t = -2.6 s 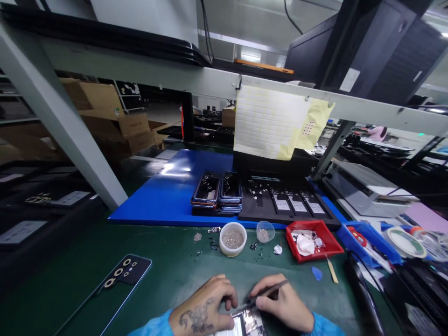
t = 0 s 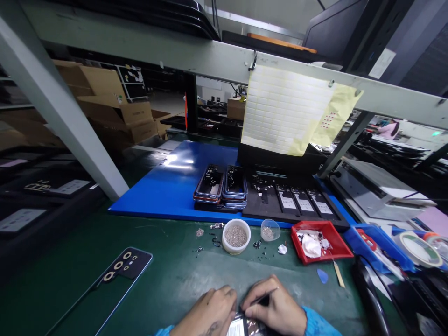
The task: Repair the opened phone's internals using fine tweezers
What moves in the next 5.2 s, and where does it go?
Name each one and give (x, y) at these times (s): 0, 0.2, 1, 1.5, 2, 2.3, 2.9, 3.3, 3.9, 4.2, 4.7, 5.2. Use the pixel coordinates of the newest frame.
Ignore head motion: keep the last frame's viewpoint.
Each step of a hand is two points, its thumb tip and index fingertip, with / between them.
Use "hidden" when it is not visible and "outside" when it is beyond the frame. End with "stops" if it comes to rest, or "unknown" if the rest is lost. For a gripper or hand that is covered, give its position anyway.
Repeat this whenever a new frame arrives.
fine metal tweezers: (259, 300) (259, 291) (260, 290) (256, 303) (257, 298) (255, 290) (266, 289) (265, 294) (265, 295) (264, 296) (266, 300) (275, 272)
left hand: (229, 316)/(235, 313) (230, 314)/(236, 313) (228, 310)/(232, 313) (225, 320)/(236, 317) (225, 318)/(235, 316) (226, 313)/(233, 317) (228, 312)/(233, 311) (226, 311)/(231, 313) (228, 308)/(230, 314) (226, 307)/(230, 314) (235, 311)/(235, 321) unknown
right hand: (245, 314)/(242, 313) (247, 308)/(244, 304) (245, 310)/(244, 301) (242, 319)/(242, 313) (242, 313)/(240, 309) (242, 308)/(242, 299) (251, 311)/(252, 301) (250, 314)/(251, 309) (249, 315)/(250, 310) (249, 315)/(250, 310) (250, 316)/(252, 309) (262, 281)/(261, 277)

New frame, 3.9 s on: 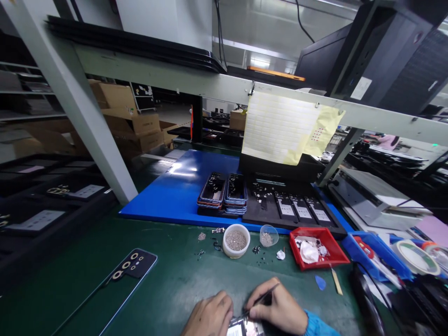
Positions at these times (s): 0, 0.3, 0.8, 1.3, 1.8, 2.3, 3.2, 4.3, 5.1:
fine metal tweezers: (263, 297) (262, 298) (264, 301) (273, 275) (274, 273) (268, 291) (270, 300) (285, 278) (284, 279)
opened phone with exposed internals: (242, 329) (242, 330) (243, 329) (245, 328) (247, 327) (247, 325) (246, 329) hidden (251, 333)
right hand: (248, 315)/(248, 311) (248, 315)/(248, 311) (249, 315)/(250, 310) (260, 283)/(260, 280) (261, 282)/(260, 279) (259, 315)/(255, 303) (260, 317)/(256, 313) (274, 282)/(271, 277) (274, 285)/(271, 279)

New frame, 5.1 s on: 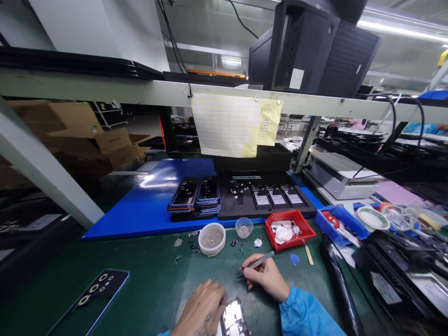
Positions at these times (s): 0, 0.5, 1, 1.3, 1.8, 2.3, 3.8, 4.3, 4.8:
fine metal tweezers: (255, 264) (256, 272) (251, 303) (249, 305) (250, 298) (251, 299) stops
opened phone with exposed internals: (230, 322) (230, 331) outside outside outside outside outside stops
right hand: (244, 272)/(245, 268) (244, 286)/(244, 278) (233, 309)/(231, 307) (232, 310)/(230, 309) (232, 304)/(232, 305) (233, 305)/(233, 306) (232, 307)/(232, 308) (231, 303)/(233, 305) (230, 303)/(232, 308)

